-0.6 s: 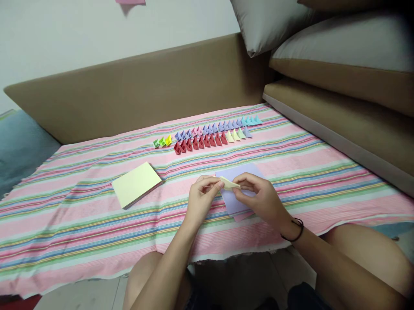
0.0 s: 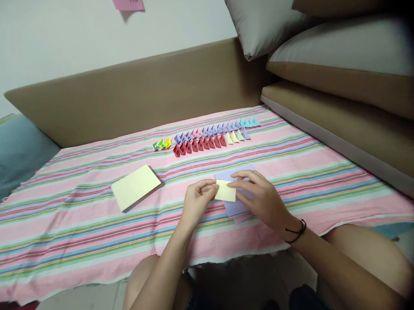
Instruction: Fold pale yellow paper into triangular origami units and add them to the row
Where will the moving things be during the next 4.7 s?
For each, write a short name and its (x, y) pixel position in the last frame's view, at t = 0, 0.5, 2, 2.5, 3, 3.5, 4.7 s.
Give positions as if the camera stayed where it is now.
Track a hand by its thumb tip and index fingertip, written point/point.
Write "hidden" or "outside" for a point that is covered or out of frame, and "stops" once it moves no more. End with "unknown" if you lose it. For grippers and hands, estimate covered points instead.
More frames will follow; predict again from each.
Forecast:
pale yellow folded origami paper: (226, 191) (228, 183) (229, 180) stops
left hand: (221, 185)/(220, 184) (229, 193)/(228, 189) (223, 192)/(230, 178) (226, 188)/(227, 187) (225, 189)/(219, 188) (224, 186)/(225, 178) (228, 186)/(222, 185)
right hand: (238, 190)/(228, 187) (236, 189)/(233, 187) (240, 186)/(237, 184) (239, 184)/(240, 182) stops

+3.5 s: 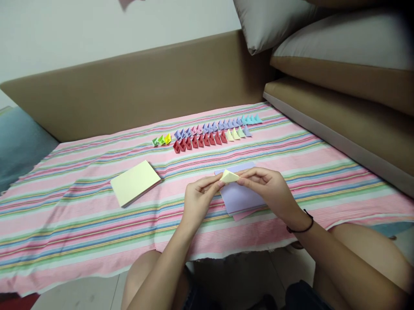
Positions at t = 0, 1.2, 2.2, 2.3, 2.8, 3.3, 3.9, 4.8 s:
pale yellow folded origami paper: (228, 177) (229, 177) (230, 179) (229, 180) (227, 184) (226, 188) (227, 189) (232, 183)
left hand: (224, 183)/(226, 175) (228, 183)/(222, 182) (229, 184)/(227, 176) (229, 185)/(226, 179) (228, 184)/(222, 173) (224, 183)/(224, 184) (224, 183)/(224, 187) (227, 184)/(227, 186)
right hand: (239, 180)/(240, 180) (239, 180)/(240, 181) (238, 182)/(242, 182) (236, 184)/(240, 184) (234, 188)/(238, 188) (230, 191)/(231, 194) (236, 180)/(234, 192) (233, 187)/(231, 192)

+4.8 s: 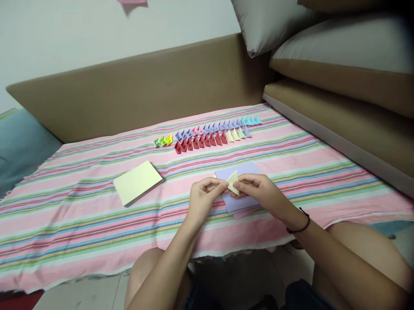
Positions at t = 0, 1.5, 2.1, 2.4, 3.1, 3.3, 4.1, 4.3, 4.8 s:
pale yellow folded origami paper: (233, 183) outside (277, 270) (259, 221) (250, 179) (254, 163) (250, 176) (250, 177) (257, 172)
left hand: (227, 183)/(228, 186) outside/(261, 302) (250, 272)/(249, 256) (253, 225)/(246, 210) (246, 173)/(245, 176) (267, 166)/(254, 160) (261, 169)/(246, 176) (260, 172)/(248, 179) (258, 174)/(253, 171)
right hand: (234, 186)/(232, 191) outside/(279, 305) (305, 265)/(293, 257) (272, 216)/(266, 219) (259, 176)/(253, 175) (264, 165)/(258, 166) (253, 175)/(251, 176) (253, 178)/(251, 180) (257, 173)/(265, 180)

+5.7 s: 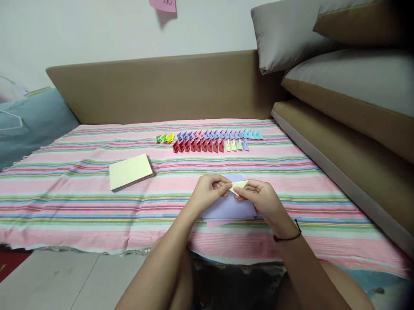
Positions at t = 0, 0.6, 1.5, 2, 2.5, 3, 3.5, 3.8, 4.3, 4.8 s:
left hand: (233, 185)/(234, 187) (228, 191)/(231, 194) (233, 189)/(235, 191) (227, 194)/(232, 183) (235, 186)/(235, 188) (235, 183)/(233, 189) (237, 182)/(237, 182) (238, 182)/(237, 173) (236, 180)/(237, 173) (239, 185)/(242, 177)
right hand: (234, 189)/(240, 194) (232, 195)/(235, 197) (235, 192)/(236, 194) (240, 190)/(243, 195) (235, 190)/(237, 193) (238, 187)/(238, 185) (237, 183)/(235, 180) (239, 182)/(237, 178) (236, 187)/(235, 175) (241, 184)/(240, 178)

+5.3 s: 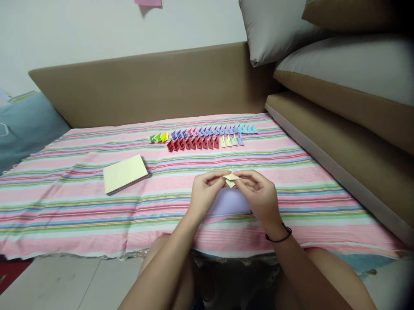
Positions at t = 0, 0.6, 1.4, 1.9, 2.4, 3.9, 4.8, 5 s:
pale yellow folded origami paper: (231, 179) (230, 178) (235, 186) (237, 187) (232, 185) (239, 179) (237, 182) (237, 181)
left hand: (228, 176)/(232, 172) (237, 184)/(228, 171) (238, 189)/(231, 192) (237, 183)/(237, 193) (231, 180)/(234, 182) (237, 188)/(230, 182) (228, 186)/(230, 184) (231, 188)/(232, 186)
right hand: (235, 180)/(235, 174) (236, 180)/(239, 171) (237, 178)/(232, 182) (235, 182)/(235, 181) (235, 181)/(232, 183) (250, 179)/(246, 170) (251, 186)/(242, 187) (252, 186)/(241, 186)

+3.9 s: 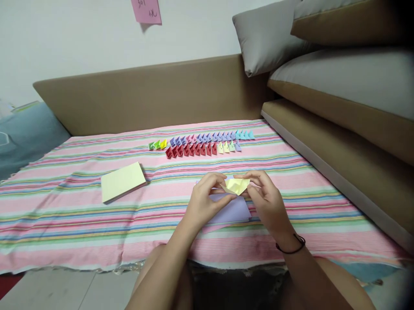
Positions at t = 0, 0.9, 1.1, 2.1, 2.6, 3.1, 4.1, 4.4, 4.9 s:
pale yellow folded origami paper: (237, 186) (235, 189) (234, 189) (233, 194) (232, 191) (232, 191) (234, 193) stops
left hand: (234, 196)/(228, 190) (226, 193)/(228, 192) (229, 195)/(230, 194) (233, 197)/(229, 198) (237, 197)/(229, 180) (237, 199)/(231, 186) (231, 196)/(224, 194) (236, 202)/(229, 186) (233, 200)/(232, 199)
right hand: (248, 186)/(243, 178) (249, 194)/(240, 195) (249, 194)/(239, 194) (237, 199)/(242, 198) (238, 193)/(246, 197) (240, 196)/(248, 197) (241, 193)/(250, 193) (239, 195)/(242, 185) (233, 196)/(233, 198)

